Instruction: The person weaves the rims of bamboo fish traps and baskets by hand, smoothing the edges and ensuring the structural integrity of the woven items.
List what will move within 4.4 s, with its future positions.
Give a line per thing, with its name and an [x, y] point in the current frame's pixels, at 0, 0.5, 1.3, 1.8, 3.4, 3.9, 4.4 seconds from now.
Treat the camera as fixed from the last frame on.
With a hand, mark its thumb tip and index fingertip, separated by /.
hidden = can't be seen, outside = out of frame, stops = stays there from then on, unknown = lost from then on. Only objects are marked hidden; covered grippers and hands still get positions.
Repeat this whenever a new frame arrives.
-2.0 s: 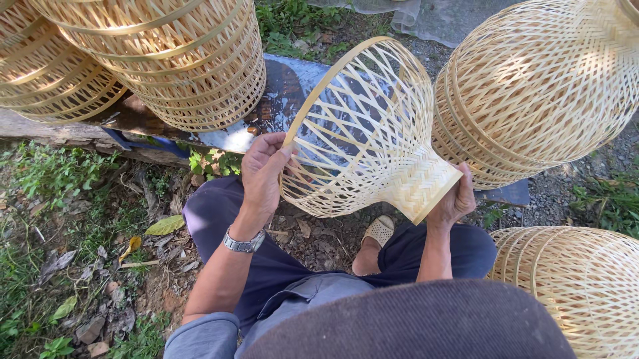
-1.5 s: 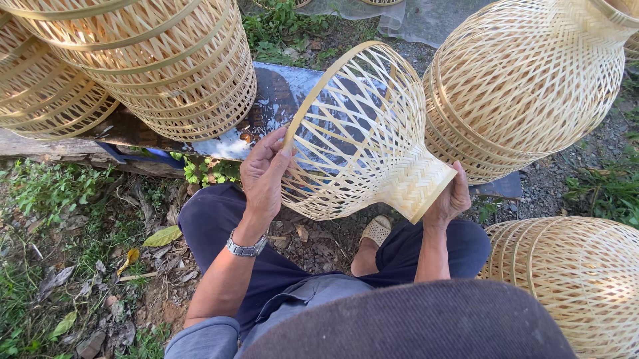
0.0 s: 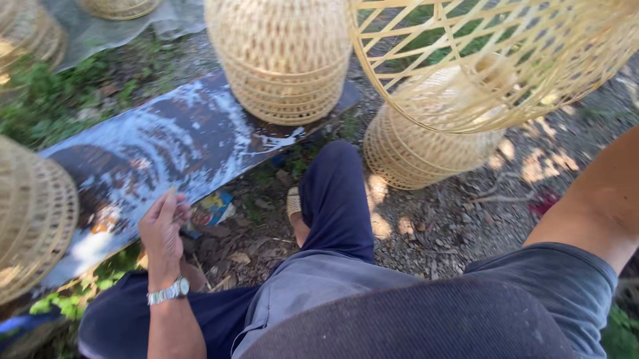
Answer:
woven bamboo basket with narrow neck: [406, 94] [491, 92] [480, 105] [482, 103] [443, 107] stops
left hand: [170, 196]/[175, 191] [193, 203]/[196, 202] [161, 193]/[163, 191] [162, 186]/[161, 183] [184, 157]/[182, 153] [181, 157]/[179, 151] [116, 159]/[102, 151]

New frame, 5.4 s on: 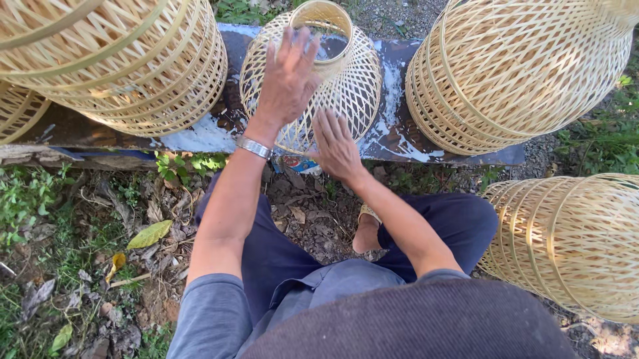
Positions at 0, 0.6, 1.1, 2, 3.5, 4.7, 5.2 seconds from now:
woven bamboo basket with narrow neck: [315, 82] [313, 80] [314, 76] [313, 75] [312, 79] [312, 79] [342, 66]
left hand: [321, 76]/[311, 36] [323, 74]/[317, 45] [327, 73]/[327, 52] [320, 65]/[324, 53] [324, 69]/[326, 56] [321, 65]/[321, 58] [282, 69]/[273, 64]
right hand: [304, 155]/[316, 116] [297, 175]/[308, 140] [327, 141]/[331, 126] [321, 136]/[327, 121] [297, 140]/[303, 124] [321, 151]/[344, 121] [410, 134]/[399, 119]

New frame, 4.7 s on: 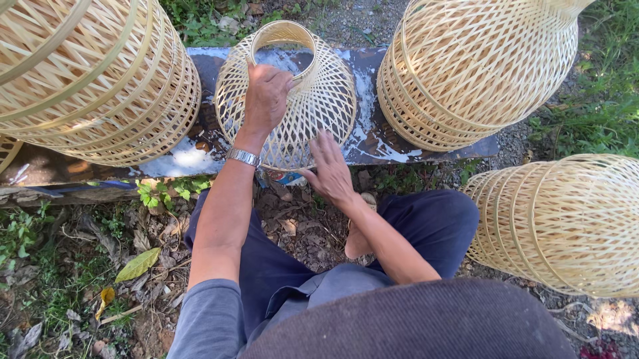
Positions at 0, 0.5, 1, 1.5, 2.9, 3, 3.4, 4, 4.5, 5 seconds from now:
woven bamboo basket with narrow neck: [290, 95] [318, 78] [319, 74] [320, 75] [288, 67] [286, 68] [290, 74] [312, 59] [303, 47] [299, 48]
left hand: [292, 83]/[291, 77] [250, 93]/[240, 89] [246, 111]/[235, 106] [261, 107]/[254, 104] [267, 114]/[263, 124] [268, 114]/[263, 123] [274, 116]/[266, 129] [281, 122]/[275, 114] [271, 116]/[269, 92] [282, 118]/[282, 97]
right hand: [303, 165]/[322, 133] [385, 140]/[374, 126] [389, 143]/[380, 131] [401, 126]/[406, 108] [281, 122]/[284, 54] [285, 110]/[294, 40] [275, 143]/[288, 71] [430, 67]/[423, 59] [369, 79]/[414, 36] [315, 89]/[351, 22]

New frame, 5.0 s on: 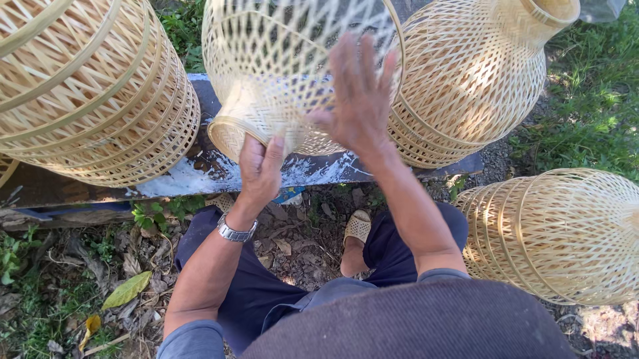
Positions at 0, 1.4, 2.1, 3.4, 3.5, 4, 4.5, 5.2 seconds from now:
woven bamboo basket with narrow neck: [295, 72] [303, 57] [298, 74] [284, 144] [284, 143] [290, 141] [294, 142] [295, 145]
left hand: [280, 137]/[279, 117] [304, 165]/[304, 154] [238, 105]/[241, 107] [294, 78]/[274, 91] [294, 79]/[275, 91] [278, 74]/[262, 86] [281, 81]/[269, 88] [285, 79]/[270, 92]
right hand: [311, 109]/[343, 48] [423, 18]/outside [355, 112]/[370, 88] [305, 209]/[309, 170] [304, 210]/[309, 171] [319, 190]/[331, 153] [321, 193]/[336, 158] [313, 198]/[326, 164]

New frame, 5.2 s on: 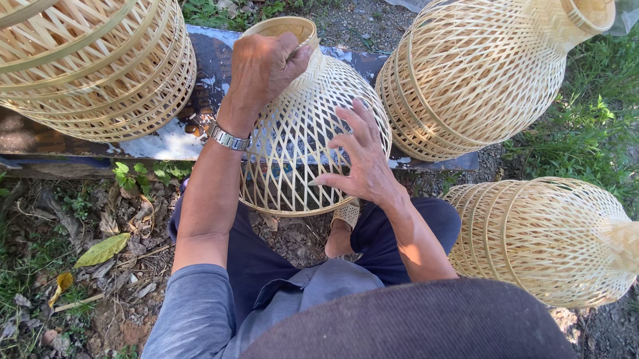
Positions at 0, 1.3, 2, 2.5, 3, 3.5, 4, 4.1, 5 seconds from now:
woven bamboo basket with narrow neck: [308, 122] [287, 122] [288, 123] [326, 97] [338, 70] [315, 94] [308, 105] [308, 106] [299, 114]
left hand: [309, 49]/[290, 60] [312, 46]/[296, 57] [314, 47]/[295, 57] [306, 40]/[286, 53] [290, 19]/[274, 23] [298, 42]/[285, 37] [308, 55]/[295, 49] [308, 57]/[295, 49] [313, 62]/[303, 54]
right hand: [318, 180]/[336, 147] [278, 185]/[290, 157] [280, 182]/[291, 160] [425, 115]/[407, 104] [377, 151]/[373, 146] [356, 170]/[379, 145] [315, 180]/[339, 147] [314, 182]/[338, 149] [306, 186]/[327, 159]

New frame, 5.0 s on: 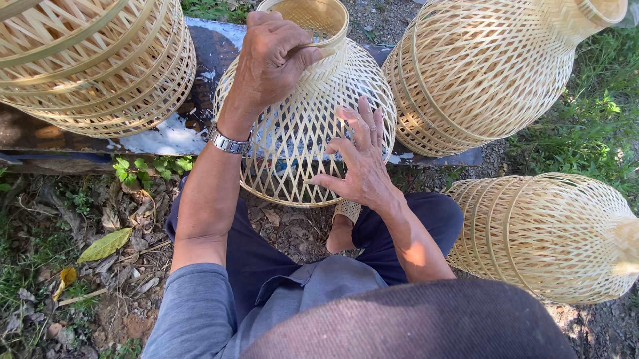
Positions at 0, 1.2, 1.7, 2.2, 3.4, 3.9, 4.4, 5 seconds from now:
woven bamboo basket with narrow neck: [306, 110] [336, 92] [352, 62] [284, 79] [303, 91] [301, 89] [293, 80] [305, 96]
left hand: [320, 57]/[309, 48] [301, 59]/[290, 50] [258, 10]/[261, 14] [227, 27]/[237, 35] [260, 50]/[272, 58] [291, 47]/[303, 54] [244, 40]/[261, 47] [232, 43]/[248, 48]
right hand: [312, 182]/[333, 155] [428, 129]/[413, 118] [403, 148]/[410, 118] [404, 150]/[427, 125] [441, 178]/[465, 138] [444, 170]/[463, 133] [417, 145]/[437, 120] [403, 127]/[424, 105]

